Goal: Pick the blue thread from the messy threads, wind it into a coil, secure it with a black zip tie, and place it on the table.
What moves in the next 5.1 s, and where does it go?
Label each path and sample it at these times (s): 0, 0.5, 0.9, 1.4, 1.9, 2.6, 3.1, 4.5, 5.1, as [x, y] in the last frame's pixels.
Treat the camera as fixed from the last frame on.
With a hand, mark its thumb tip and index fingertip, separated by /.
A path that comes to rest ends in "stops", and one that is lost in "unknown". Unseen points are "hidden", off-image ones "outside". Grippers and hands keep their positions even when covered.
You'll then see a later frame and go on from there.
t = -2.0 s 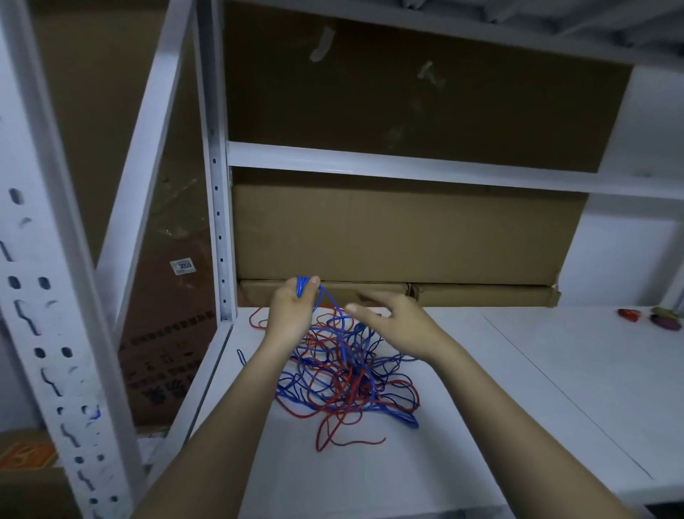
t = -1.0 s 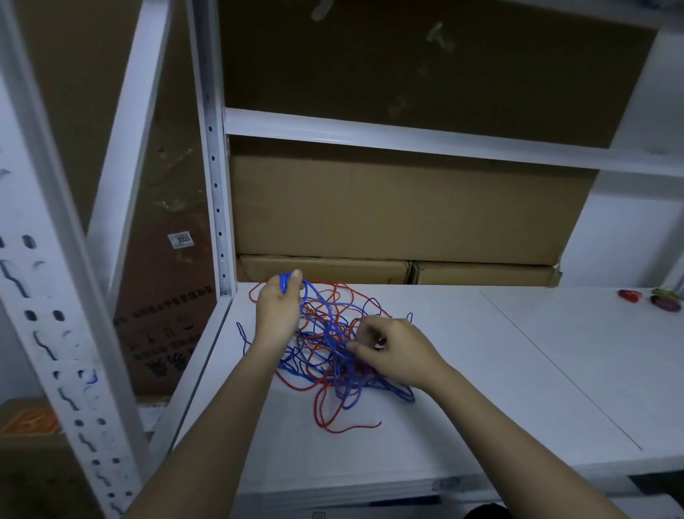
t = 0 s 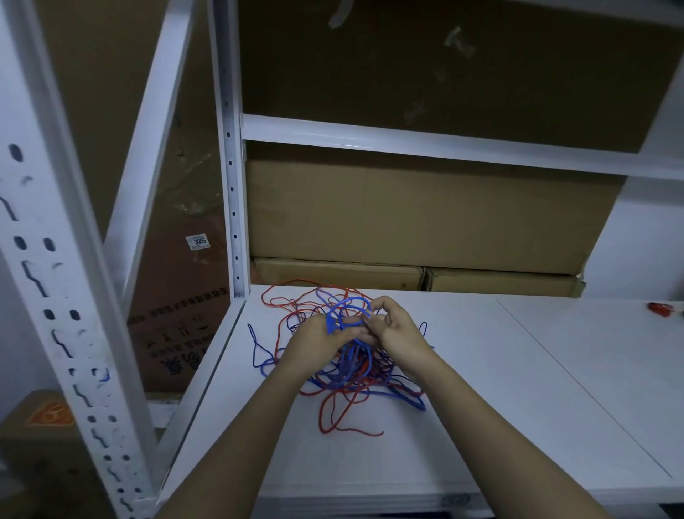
blue thread: [347, 353] [358, 319] [351, 335] [330, 332] [339, 326] [345, 313] [359, 208] [340, 309] [341, 317]
red thread: [342, 372] [349, 352] [344, 360] [338, 367] [335, 358] [343, 359] [358, 287] [359, 351] [359, 351]
left hand: [356, 326]/[350, 336] [329, 285]/[317, 294] [333, 292]/[316, 304] [315, 298]/[308, 305] [317, 294]/[307, 308] [325, 257]/[320, 267] [341, 150]/[338, 159] [330, 242]/[319, 249] [337, 251]/[319, 259]
right hand: [363, 310]/[364, 313] [394, 274]/[392, 277] [368, 334]/[358, 303] [338, 336]/[342, 330] [349, 283]/[351, 284] [359, 304]/[355, 313] [398, 167]/[395, 152] [361, 271]/[347, 260] [364, 252]/[355, 236]

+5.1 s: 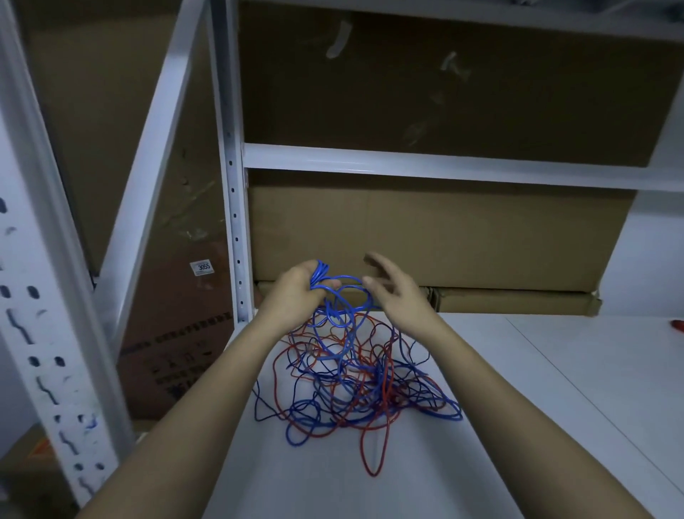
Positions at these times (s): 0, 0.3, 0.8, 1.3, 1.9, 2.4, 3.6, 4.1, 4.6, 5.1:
blue thread: [342, 348] [340, 357] [340, 365] [327, 382] [342, 386] [338, 367] [349, 368] [354, 364] [357, 369] [354, 352]
left hand: [337, 279]/[318, 287] [331, 297]/[312, 301] [313, 285]/[293, 298] [327, 296]/[308, 307] [332, 383]/[318, 391] [276, 322]/[273, 331] [327, 303]/[319, 312] [335, 284]/[324, 299] [351, 282]/[332, 291] [328, 285]/[303, 296]
right hand: [364, 279]/[355, 263] [363, 305]/[358, 313] [398, 317]/[394, 320] [339, 368]/[327, 365] [355, 356]/[345, 358] [353, 373]/[359, 378] [395, 298]/[394, 283] [393, 297]/[392, 289] [367, 318]/[374, 314] [392, 271]/[395, 279]

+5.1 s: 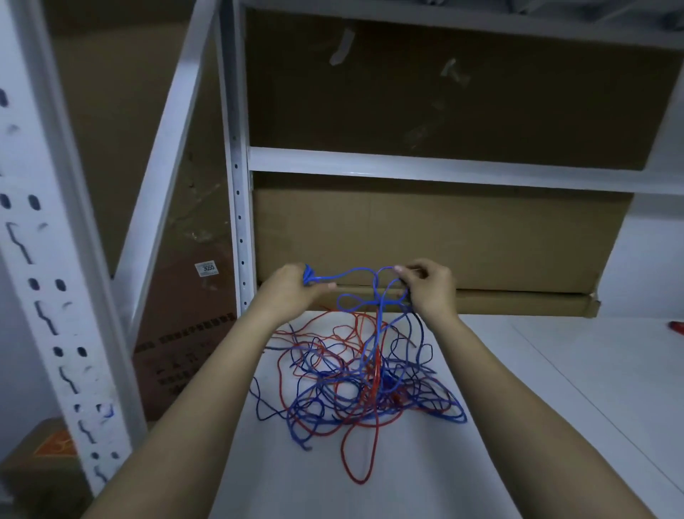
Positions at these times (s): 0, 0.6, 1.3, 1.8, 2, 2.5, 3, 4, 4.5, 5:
blue thread: [358, 348] [348, 350] [353, 368] [347, 372] [349, 368] [349, 367] [361, 304] [362, 345] stops
red thread: [361, 380] [361, 380] [361, 380] [361, 380] [361, 380] [361, 380] [358, 354] [364, 379] stops
left hand: [333, 283]/[308, 293] [326, 246]/[339, 248] [352, 339]/[327, 327] [347, 327]/[324, 337] [340, 321]/[322, 329] [336, 311]/[314, 329] [331, 219]/[318, 243] [338, 268]/[320, 287] [347, 283]/[330, 301] [343, 282]/[324, 300]
right hand: [394, 269]/[398, 277] [383, 318]/[367, 308] [378, 315]/[377, 313] [366, 342]/[359, 333] [374, 338]/[365, 339] [366, 318]/[383, 339] [378, 213]/[381, 212] [381, 277]/[389, 285] [379, 293]/[407, 297] [391, 295]/[386, 281]

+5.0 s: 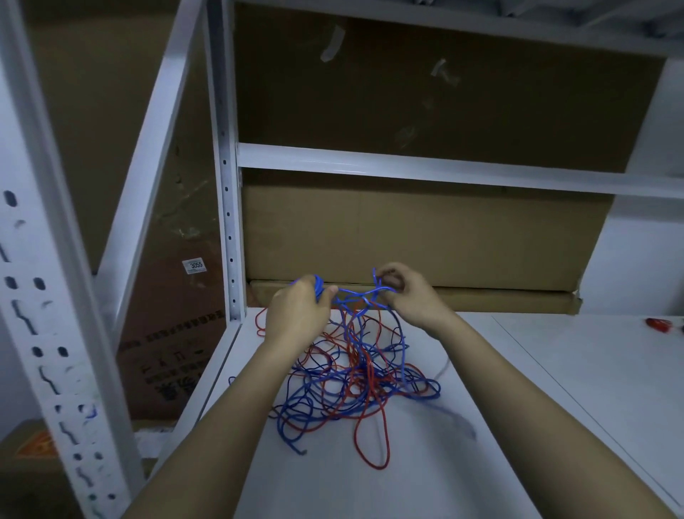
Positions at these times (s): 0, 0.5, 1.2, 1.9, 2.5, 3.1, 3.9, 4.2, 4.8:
blue thread: [347, 348] [349, 340] [338, 352] [336, 356] [341, 308] [333, 356] [330, 354] [338, 352] [327, 360]
red thread: [353, 377] [353, 377] [353, 377] [353, 377] [346, 356] [346, 380] stops
left hand: [332, 281]/[313, 299] [322, 264]/[307, 288] [323, 269]/[310, 292] [312, 272]/[302, 295] [310, 220]/[300, 249] [326, 271]/[310, 295] [310, 265]/[295, 290] [322, 268]/[305, 294] [322, 275]/[309, 298]
right hand: [379, 294]/[374, 280] [374, 294]/[372, 268] [355, 352]/[349, 349] [351, 339]/[344, 344] [385, 214]/[382, 205] [339, 315]/[330, 296] [367, 334]/[371, 341] [361, 321]/[359, 324] [354, 323]/[355, 298]

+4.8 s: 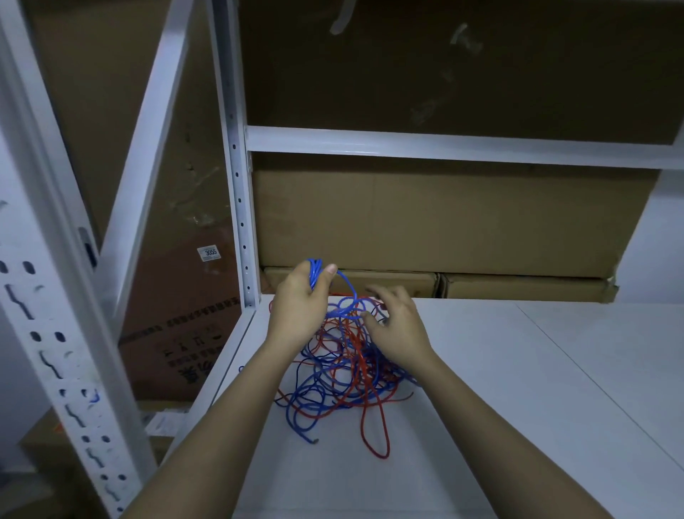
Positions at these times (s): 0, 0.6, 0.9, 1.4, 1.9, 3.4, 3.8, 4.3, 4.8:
blue thread: [337, 348] [326, 345] [317, 352] [337, 367] [355, 352] [341, 343] [360, 325] [374, 260] [411, 286]
red thread: [357, 366] [357, 366] [357, 366] [357, 366] [357, 366] [357, 366] [357, 366] [351, 323] [382, 335]
left hand: [330, 260]/[317, 284] [313, 264]/[316, 287] [300, 266]/[317, 266] [357, 336]/[328, 336] [351, 313]/[341, 334] [343, 223]/[347, 243] [344, 216]/[347, 235] [347, 144]/[353, 170] [373, 163]/[378, 186]
right hand: [365, 310]/[366, 284] [347, 310]/[352, 332] [324, 344]/[334, 344] [353, 345]/[357, 323] [378, 314]/[385, 321] [364, 262]/[352, 283] [394, 222]/[386, 232] [394, 120]/[393, 130] [410, 210]/[426, 218]

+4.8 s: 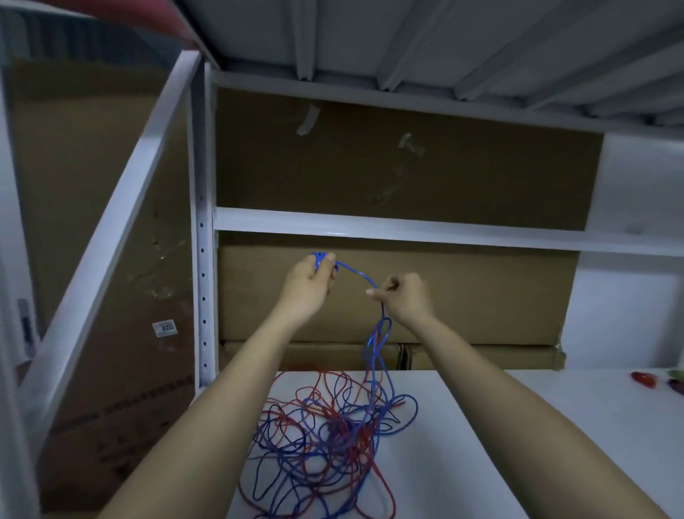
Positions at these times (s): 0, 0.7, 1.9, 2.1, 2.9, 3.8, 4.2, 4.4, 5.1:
blue thread: [369, 369] [358, 294] [328, 426] [337, 431] [330, 428] [318, 434] [322, 458] [321, 461] [310, 439]
red thread: [337, 430] [343, 382] [293, 479] stops
left hand: [329, 253]/[334, 274] [337, 153]/[341, 182] [305, 369]/[301, 376] [322, 404]/[295, 404] [316, 399]/[301, 414] [298, 393]/[281, 419] [300, 424]/[300, 436] [303, 402]/[304, 445] [275, 411]/[269, 434]
right hand: [367, 292]/[382, 300] [376, 164]/[375, 162] [324, 395]/[310, 394] [333, 389]/[332, 392] [351, 408]/[352, 397] [334, 395]/[310, 390] [316, 426]/[294, 390] [307, 437]/[299, 413] [317, 425]/[309, 410]

